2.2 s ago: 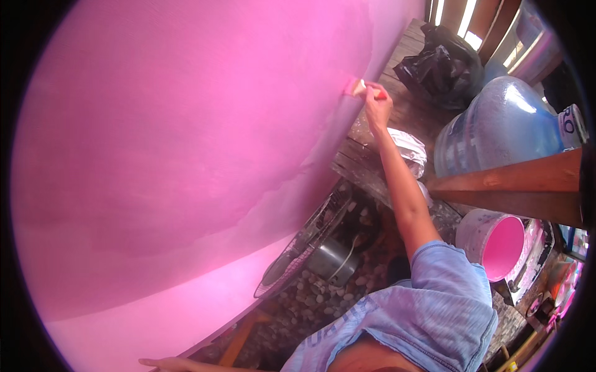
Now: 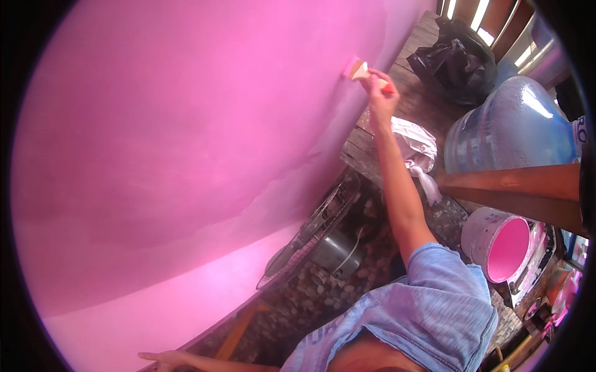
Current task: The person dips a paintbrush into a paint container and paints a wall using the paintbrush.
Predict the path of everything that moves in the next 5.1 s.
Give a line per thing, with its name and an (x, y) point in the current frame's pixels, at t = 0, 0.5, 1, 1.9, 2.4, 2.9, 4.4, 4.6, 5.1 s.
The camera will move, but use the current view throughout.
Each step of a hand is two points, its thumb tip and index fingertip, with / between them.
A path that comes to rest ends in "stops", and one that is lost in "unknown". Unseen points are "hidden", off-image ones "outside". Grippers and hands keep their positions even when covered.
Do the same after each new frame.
flat paintbrush with red-tipped handle: (363, 73) (376, 89) (378, 90) (371, 83) (360, 92) (364, 105) (345, 113) (359, 119) (346, 119)
right hand: (376, 76)/(372, 72) (381, 89)/(380, 86) (384, 89)/(382, 87) (377, 85)/(374, 83) (373, 95)/(367, 94) (371, 109)/(367, 105) (357, 117)/(352, 115) (364, 123)/(360, 121) (357, 122)/(353, 121)

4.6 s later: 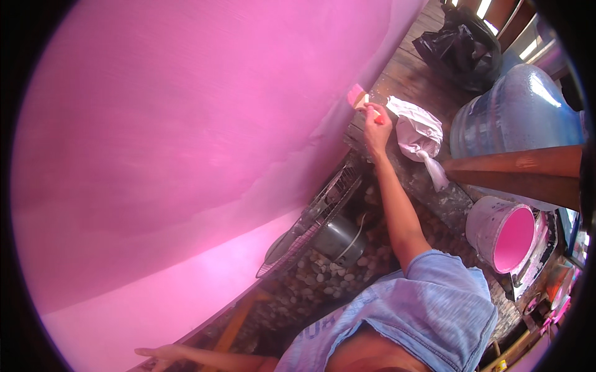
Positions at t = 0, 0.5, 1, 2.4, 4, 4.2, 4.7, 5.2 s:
flat paintbrush with red-tipped handle: (363, 102) (350, 102) (351, 104) (351, 115) (341, 120) (323, 116) (319, 123) (309, 125)
right hand: (368, 106)/(364, 105) (361, 105)/(357, 104) (367, 107)/(360, 106) (363, 115)/(358, 114) (353, 119)/(348, 119) (338, 114)/(332, 116) (330, 113)/(327, 116) (318, 116)/(315, 119)

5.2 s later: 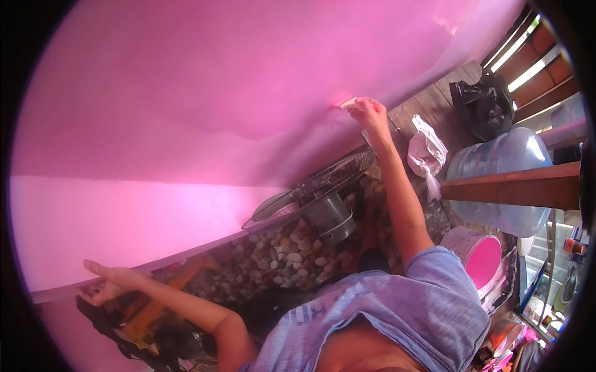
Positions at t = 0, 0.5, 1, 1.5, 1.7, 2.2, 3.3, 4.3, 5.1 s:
flat paintbrush with red-tipped handle: (349, 104) (359, 109) (371, 53) (376, 77) (372, 83) (338, 57) (332, 102) (309, 71) (292, 102)
left hand: (85, 258)/(80, 290) (84, 259)/(80, 291) (86, 257)/(80, 287) (87, 255)/(80, 286) (87, 255)/(80, 285) (87, 251)/(80, 286) (89, 246)/(81, 282) stops
right hand: (361, 100)/(356, 102) (373, 114)/(369, 113) (399, 80)/(391, 76) (391, 82)/(385, 80) (394, 88)/(386, 88) (374, 74)/(363, 74) (354, 97)/(347, 101) (348, 78)/(339, 83) (319, 95)/(310, 100)

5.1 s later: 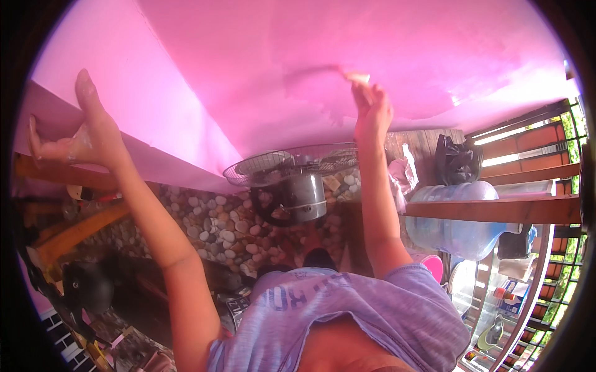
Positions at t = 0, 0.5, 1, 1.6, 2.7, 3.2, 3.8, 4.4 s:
flat paintbrush with red-tipped handle: (359, 79) (347, 97) (356, 104) (375, 91) (364, 73) (378, 64) (419, 46) (438, 48)
right hand: (382, 86)/(373, 86) (367, 100)/(357, 100) (371, 107)/(362, 104) (389, 101)/(388, 96) (365, 98)/(358, 91) (377, 92)/(370, 83) (408, 74)/(404, 64) (432, 69)/(430, 64)

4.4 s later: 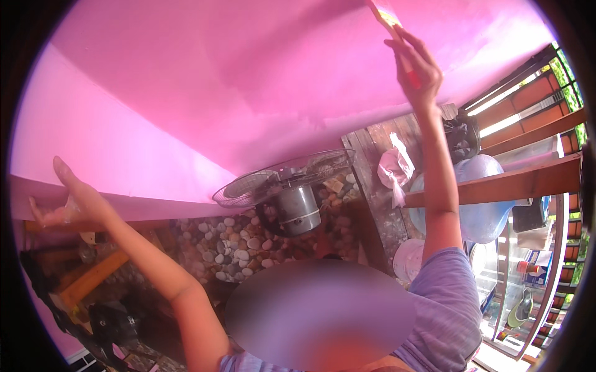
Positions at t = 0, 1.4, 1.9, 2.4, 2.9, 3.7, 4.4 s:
flat paintbrush with red-tipped handle: (390, 23) (352, 67) (311, 94) (312, 82) (308, 76) (449, 271) (431, 259)
right hand: (391, 49)/(385, 43) (366, 83)/(358, 77) (328, 102)/(316, 99) (324, 91)/(314, 89) (328, 82)/(317, 82) (455, 275)/(456, 271) (435, 260)/(436, 257)

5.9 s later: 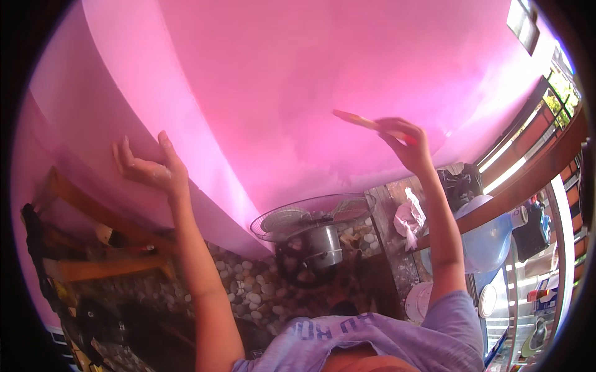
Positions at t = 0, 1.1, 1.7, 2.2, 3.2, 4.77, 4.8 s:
flat paintbrush with red-tipped handle: (365, 123) (340, 48) (337, 41) (320, 22) (293, 126) (294, 43) (293, 59)
right hand: (384, 136)/(381, 128) (355, 81)/(340, 72) (347, 69)/(334, 62) (334, 43)/(322, 36) (307, 125)/(298, 123) (309, 69)/(291, 63) (309, 84)/(292, 79)

